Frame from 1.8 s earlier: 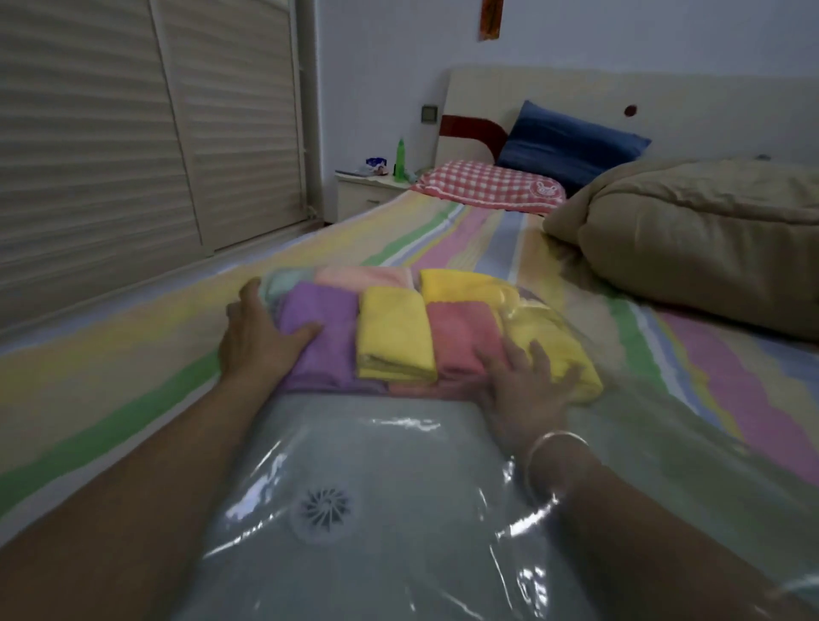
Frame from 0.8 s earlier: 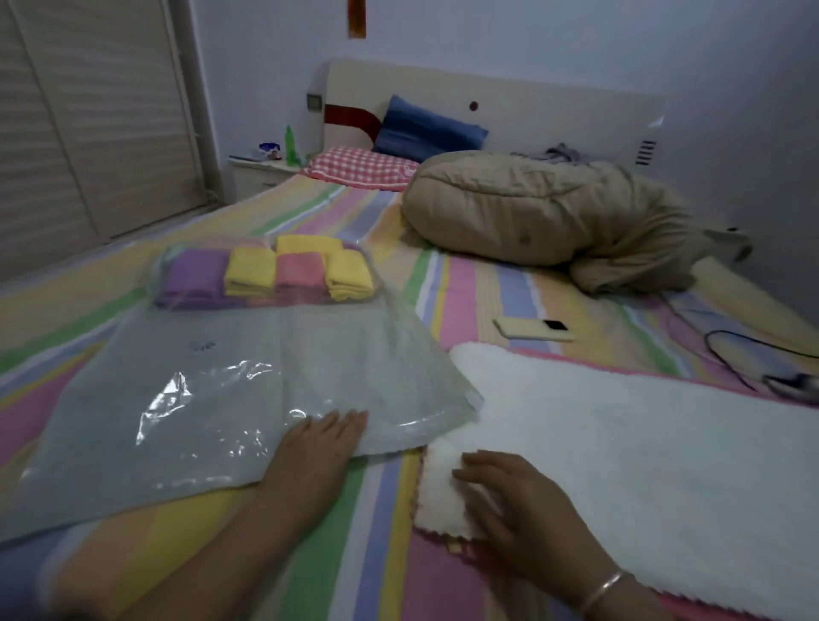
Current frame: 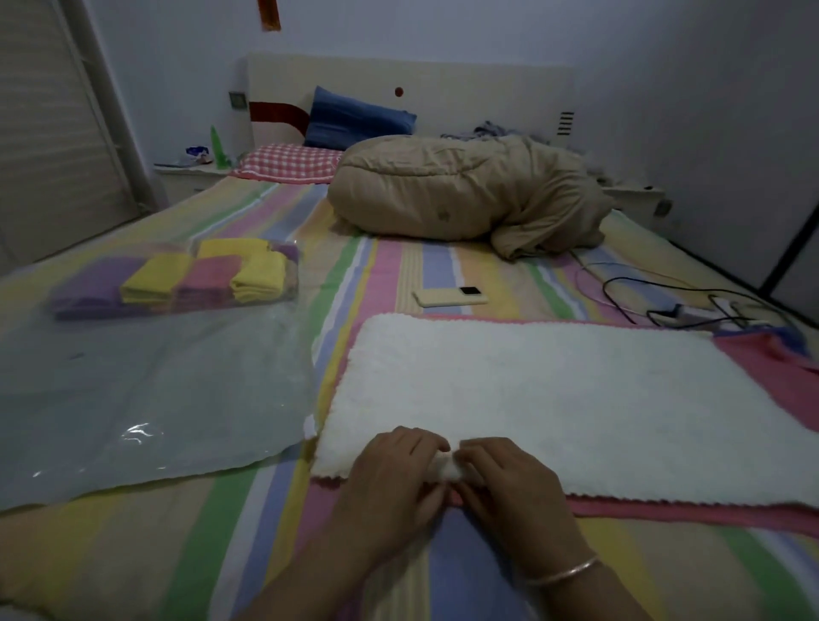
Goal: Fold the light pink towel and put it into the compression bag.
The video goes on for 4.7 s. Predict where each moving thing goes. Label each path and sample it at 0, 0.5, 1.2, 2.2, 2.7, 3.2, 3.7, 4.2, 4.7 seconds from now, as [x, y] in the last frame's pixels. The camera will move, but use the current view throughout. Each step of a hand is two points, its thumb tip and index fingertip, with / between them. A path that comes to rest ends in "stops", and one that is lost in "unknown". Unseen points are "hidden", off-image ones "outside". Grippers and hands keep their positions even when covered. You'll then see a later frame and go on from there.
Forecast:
white towel: [544, 399] [547, 401] [500, 395] [465, 405] [454, 410] [460, 410] [441, 405] [444, 407] [445, 395]
left hand: [445, 488]/[447, 460] [538, 493]/[540, 481] [487, 412]/[495, 417] [487, 403]/[471, 391] [441, 423]/[459, 413] [436, 430]/[449, 417] [335, 440]/[355, 417] [318, 439]/[341, 420] [411, 450]/[423, 427]
right hand: [459, 480]/[459, 466] [759, 510]/[744, 485] [575, 441]/[566, 442] [546, 337]/[558, 316] [514, 314]/[504, 289] [507, 308]/[493, 299] [403, 300]/[378, 289] [385, 324]/[373, 300] [585, 460]/[544, 415]

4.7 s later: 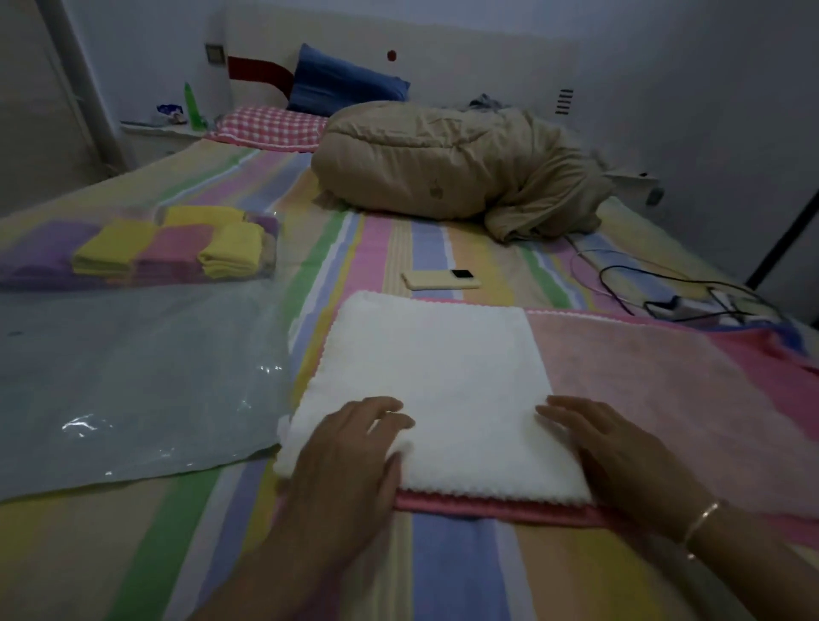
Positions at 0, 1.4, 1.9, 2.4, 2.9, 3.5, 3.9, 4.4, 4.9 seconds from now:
white towel: [435, 391] [469, 402] [436, 371] [452, 374] [515, 383] [444, 371] [447, 383] [451, 380] [359, 369]
left hand: [397, 454]/[411, 427] [347, 400]/[340, 407] [346, 329]/[333, 351] [387, 323]/[381, 301] [519, 395]/[495, 352] [390, 383]/[410, 380] [393, 393]/[393, 386] [419, 372]/[408, 381] [227, 451]/[220, 409]
right hand: [582, 462]/[541, 413] [619, 405]/[615, 423] [528, 322]/[533, 345] [527, 354]/[551, 385] [648, 367]/[610, 360] [452, 412]/[432, 350] [434, 452]/[412, 400] [414, 457]/[422, 375] [375, 370]/[376, 352]

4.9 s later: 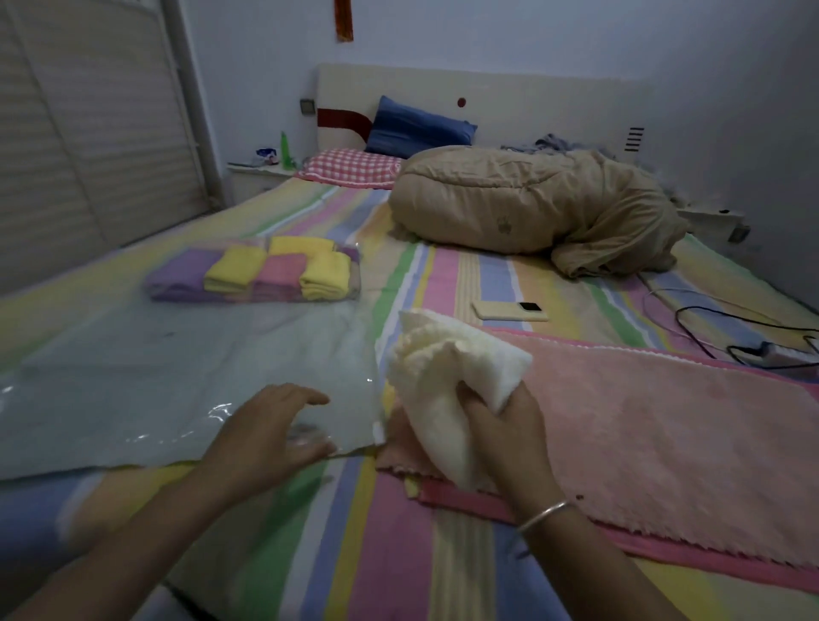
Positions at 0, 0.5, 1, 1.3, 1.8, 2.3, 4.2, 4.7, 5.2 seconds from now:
clear plastic compression bag: [224, 352] [222, 347] [251, 357] [250, 359] [252, 347] [262, 350] [240, 358] [217, 357] [220, 356]
white towel: [450, 384] [482, 393] [520, 428] [514, 433] [451, 383] [276, 430] [234, 320] [209, 328] [199, 315]
left hand: [336, 444]/[328, 409] [264, 394]/[267, 400] [357, 410]/[354, 416] [278, 462]/[300, 409] [218, 388]/[224, 396] [192, 352]/[200, 352] [81, 405]/[97, 410] [84, 408]/[97, 413] [134, 377]/[129, 352]
right hand: [464, 387]/[465, 371] [481, 391]/[457, 393] [529, 436]/[521, 425] [522, 436]/[516, 427] [458, 378]/[443, 362] [252, 472]/[239, 434] [193, 333]/[194, 308] [143, 355]/[159, 312] [210, 482]/[230, 435]

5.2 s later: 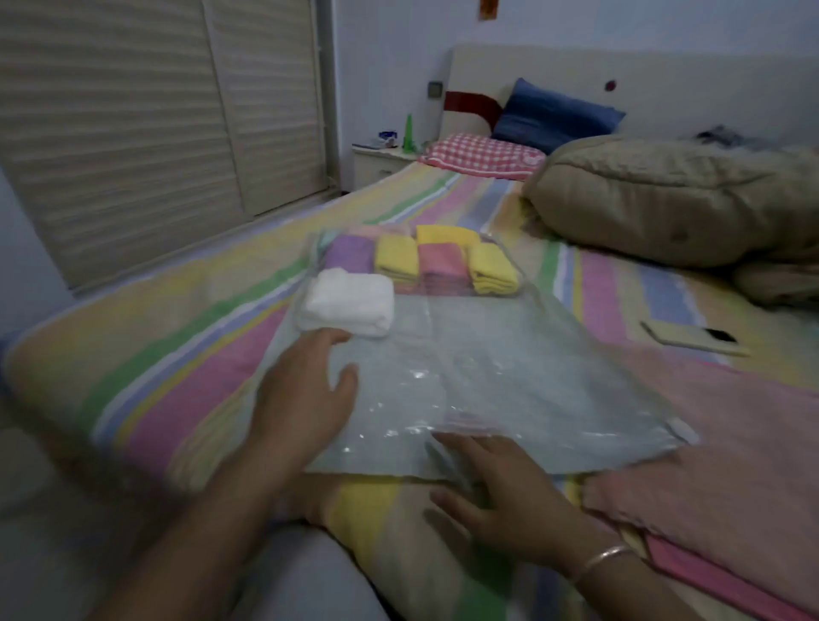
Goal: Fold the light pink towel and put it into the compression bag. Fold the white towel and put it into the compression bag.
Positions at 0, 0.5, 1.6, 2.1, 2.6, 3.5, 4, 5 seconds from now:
clear plastic compression bag: [429, 352] [438, 359] [543, 370] stops
light pink towel: [729, 467] [729, 467] outside outside [805, 481] outside outside outside
left hand: [354, 362]/[343, 333] [521, 507]/[548, 483] outside [727, 452]/[747, 469] outside outside outside [767, 531]/[715, 542]
right hand: [428, 490]/[428, 437] [796, 616]/[792, 583] outside outside outside outside outside [703, 375]/[698, 370]

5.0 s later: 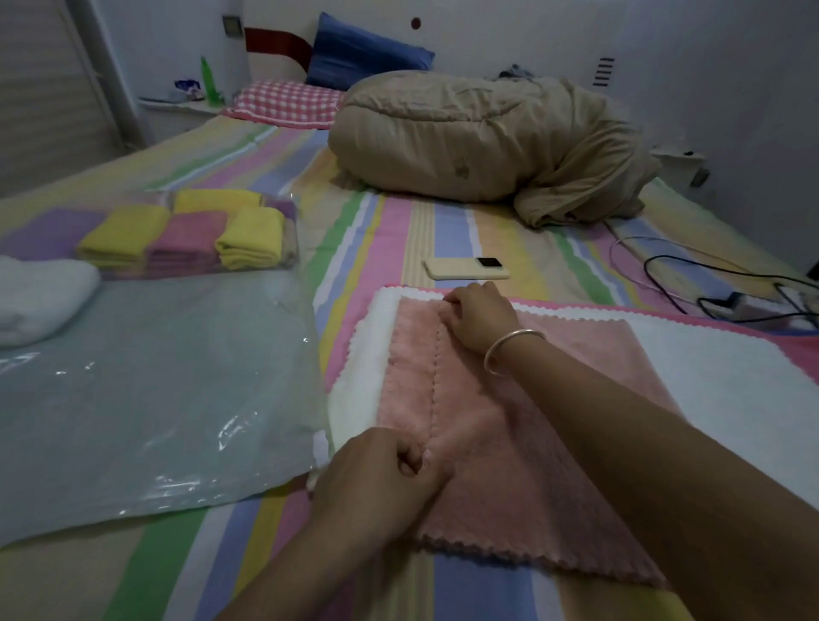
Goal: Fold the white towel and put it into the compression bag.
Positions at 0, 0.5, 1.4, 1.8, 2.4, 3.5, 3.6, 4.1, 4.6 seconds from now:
light pink towel: [525, 429] [513, 427] [515, 418] [527, 425] [537, 429] [546, 468] [533, 444] [512, 422] [518, 421]
left hand: [449, 453]/[408, 480] [404, 448]/[357, 468] [524, 571]/[522, 508] [494, 526]/[490, 508] [390, 506]/[399, 484] [403, 378]/[395, 394] [402, 347]/[394, 367] [409, 337]/[402, 320] [555, 418]/[524, 362]
right hand: [445, 306]/[448, 302] [416, 274]/[421, 276] [702, 521]/[656, 463] [704, 580]/[687, 520] [740, 559]/[705, 509] [719, 434]/[707, 452] [695, 392]/[679, 402] [650, 383]/[666, 397] [643, 431]/[643, 437]

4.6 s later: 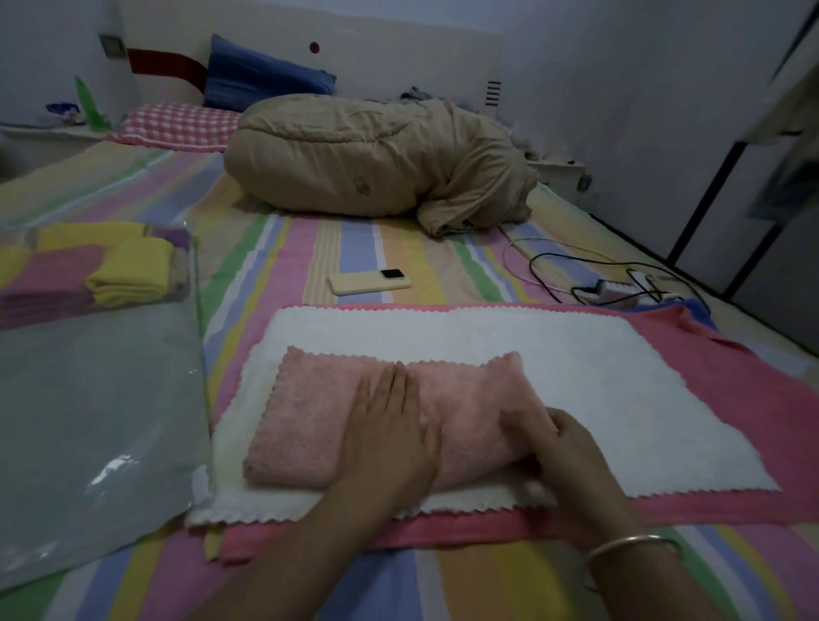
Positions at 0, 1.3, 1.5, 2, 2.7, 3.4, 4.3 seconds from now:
clear plastic compression bag: [83, 384] [83, 384] [83, 384] [83, 384] [10, 394] [40, 394] outside
light pink towel: [403, 420] [218, 424] [68, 550] outside outside hidden outside
left hand: [433, 411]/[411, 364] [216, 398]/[252, 435] [200, 438]/[234, 468] outside outside outside outside
right hand: [503, 410]/[508, 415] [305, 432]/[293, 388] [232, 562]/[213, 475] [75, 497]/[115, 432] [105, 455]/[125, 422] outside outside

